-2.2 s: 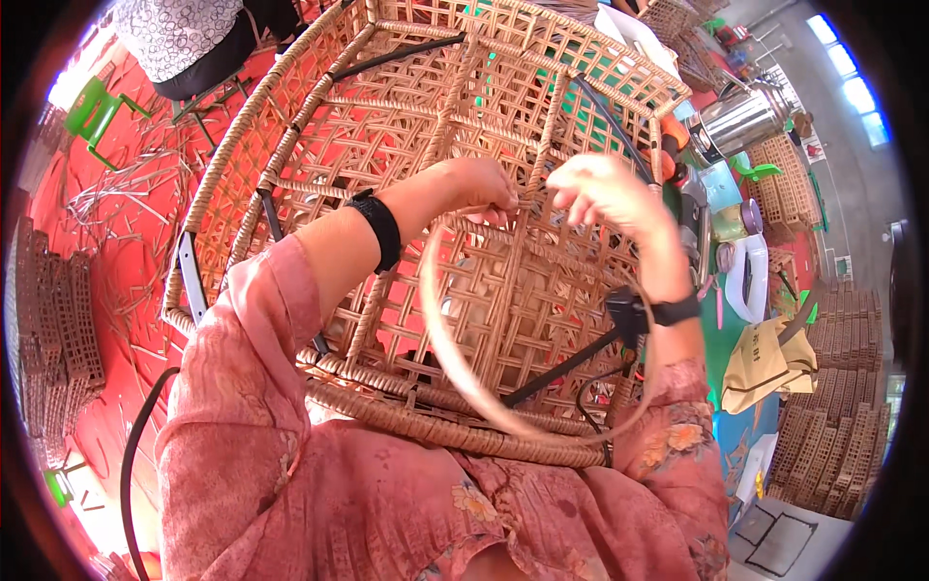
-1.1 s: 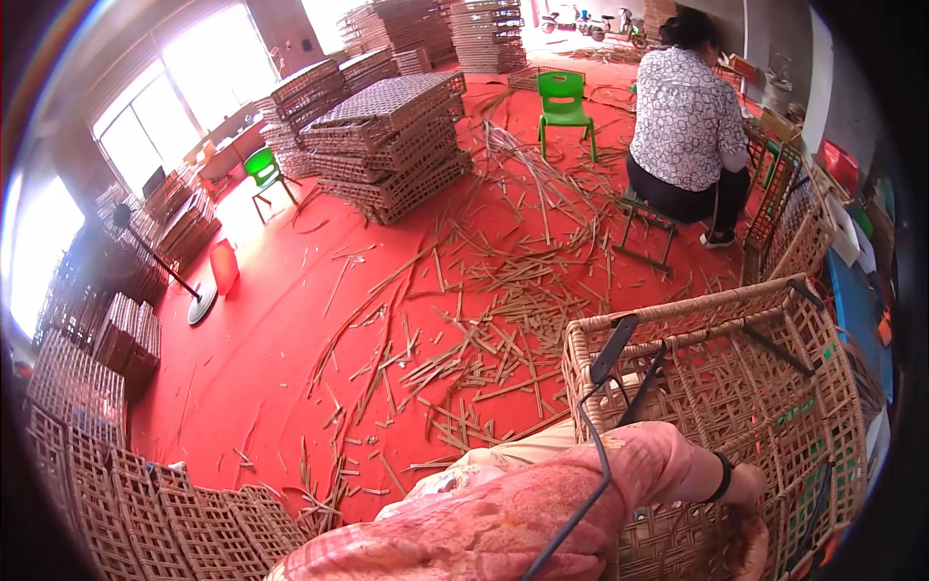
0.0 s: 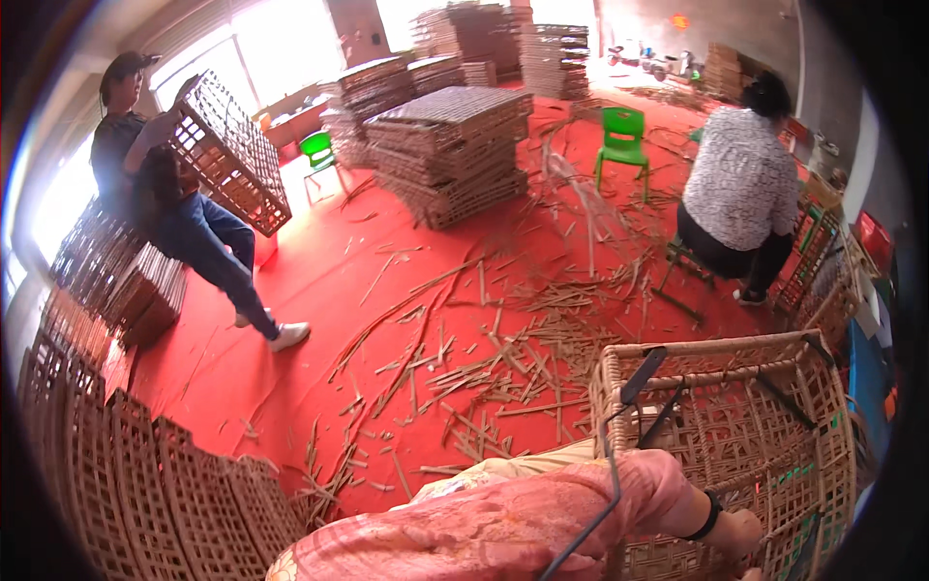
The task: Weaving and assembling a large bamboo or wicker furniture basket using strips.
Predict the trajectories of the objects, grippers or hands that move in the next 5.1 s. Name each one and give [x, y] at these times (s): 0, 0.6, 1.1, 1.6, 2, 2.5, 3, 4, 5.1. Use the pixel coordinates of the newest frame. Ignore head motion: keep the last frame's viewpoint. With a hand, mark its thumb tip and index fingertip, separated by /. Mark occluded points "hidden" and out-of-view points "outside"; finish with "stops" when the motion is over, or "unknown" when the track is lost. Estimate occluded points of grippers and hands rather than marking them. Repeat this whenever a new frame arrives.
left hand: [738, 553]/[738, 544] outside/[703, 574] [708, 571]/[717, 557] [714, 550]/[724, 540] [707, 558]/[706, 558] [704, 567]/[701, 565] [728, 562]/[724, 560] [711, 561]/[717, 554] [708, 567]/[713, 558]
right hand: [727, 580]/[731, 579] outside unknown

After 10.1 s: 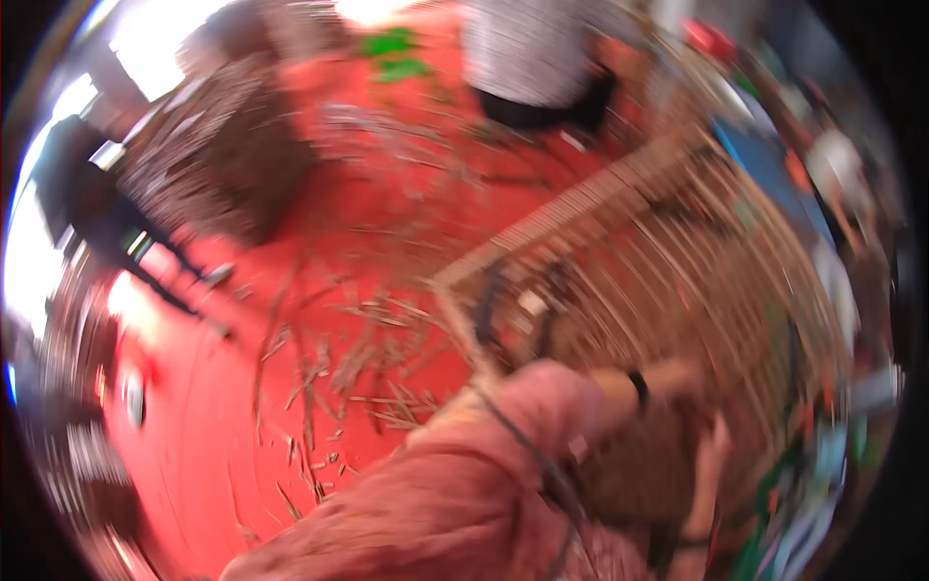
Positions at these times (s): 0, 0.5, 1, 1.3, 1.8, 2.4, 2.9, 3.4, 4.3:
right hand: [698, 417]/[699, 407] [715, 423]/[720, 407] [704, 426]/[704, 413] [701, 423]/[702, 417] [709, 423]/[710, 413] [698, 411]/[694, 410] [703, 416]/[697, 413] [677, 419]/[696, 417] [695, 425]/[698, 413]

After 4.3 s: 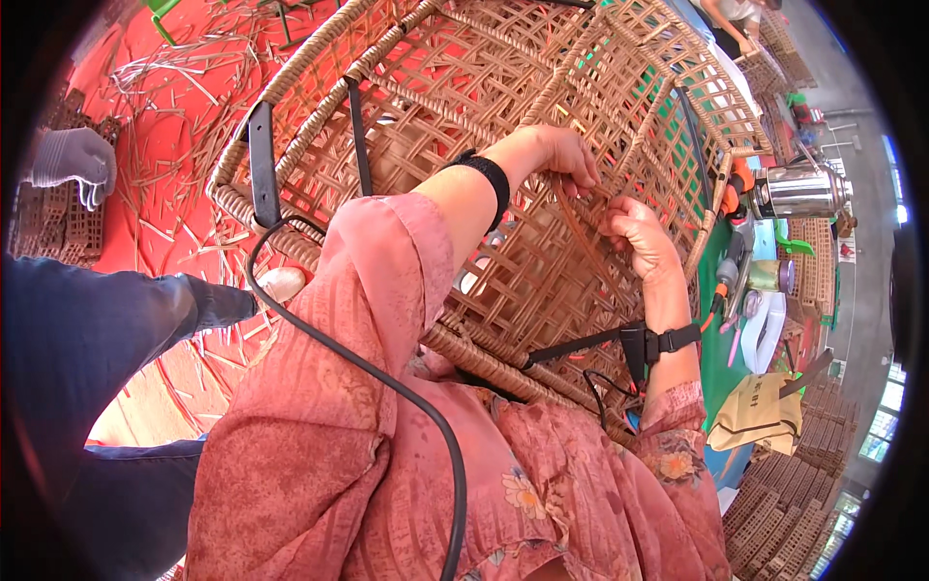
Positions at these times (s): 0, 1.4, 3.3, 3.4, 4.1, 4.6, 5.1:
long tan wicker strip: [586, 244] hidden [647, 313] [652, 316] [603, 324] [579, 332] [573, 362]
left hand: [592, 186]/[594, 188] [588, 181]/[583, 179] [625, 235]/[605, 231] [619, 232]/[602, 228] [586, 206]/[576, 203] [580, 194]/[569, 186] [591, 195]/[572, 172]
right hand: [607, 220]/[604, 206] [615, 205]/[604, 193] [666, 356]/[686, 350] [674, 367]/[695, 359] [613, 198]/[609, 199] [607, 194]/[607, 201] [604, 209]/[605, 205]

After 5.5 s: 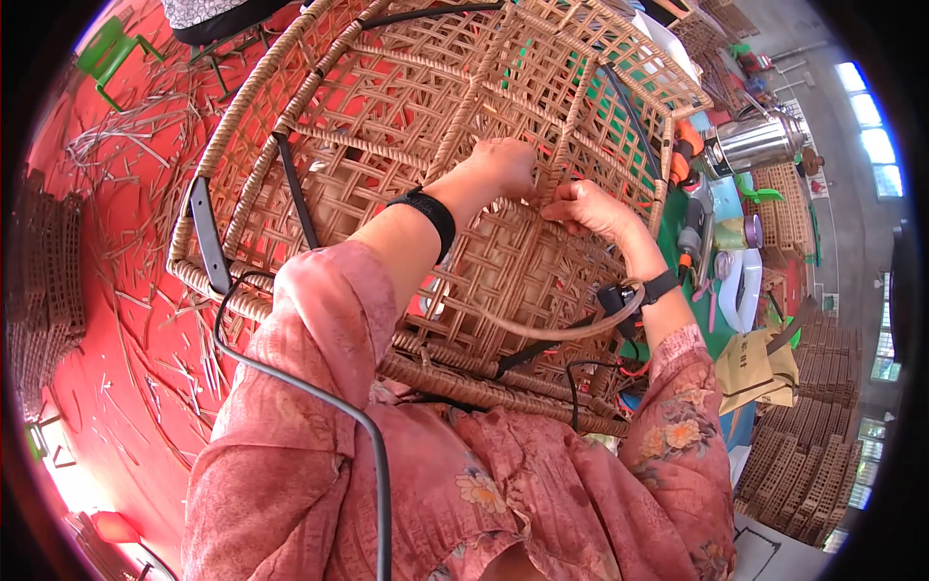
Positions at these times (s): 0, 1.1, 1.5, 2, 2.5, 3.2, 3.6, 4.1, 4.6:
long tan wicker strip: [544, 334] [624, 327] [568, 257] [564, 255] [564, 255] [548, 247] [540, 242] [588, 209] [550, 476]
left hand: [531, 199]/[516, 179] [534, 211]/[527, 206] [525, 208]/[520, 205] [522, 202]/[514, 197] [531, 193]/[524, 178] [532, 196]/[525, 191] [524, 189]/[519, 179] [536, 154]/[525, 154] [543, 235]/[528, 236]
right hand: [546, 214]/[553, 220] [745, 446]/[741, 388] [551, 203]/[552, 198] [540, 195]/[541, 205] [549, 212]/[551, 203] [560, 217]/[556, 217] [556, 230]/[557, 221] [567, 270]/[578, 272] [598, 521]/[624, 497]

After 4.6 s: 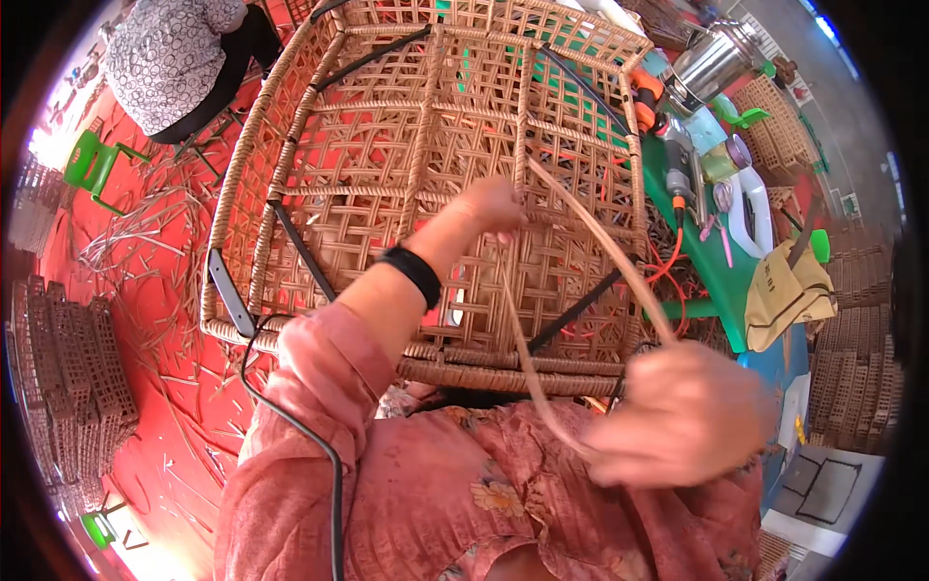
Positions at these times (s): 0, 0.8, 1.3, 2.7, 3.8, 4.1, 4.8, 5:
long tan wicker strip: [581, 443] [514, 345] [495, 386] [521, 331] [497, 334] [500, 320] [534, 307] [535, 305]
left hand: [528, 221]/[515, 226] [503, 229]/[501, 236] [504, 226]/[494, 235] [499, 243]/[496, 250] [516, 213]/[509, 225] [515, 210]/[507, 224] [499, 243]/[494, 248] [502, 245]/[498, 256]
right hand: [621, 472]/[642, 442] [529, 209]/[529, 191] [508, 222]/[523, 196] [512, 222]/[517, 226] [517, 224]/[520, 234] [520, 224]/[520, 230] [522, 224]/[517, 228] [520, 226]/[513, 231]

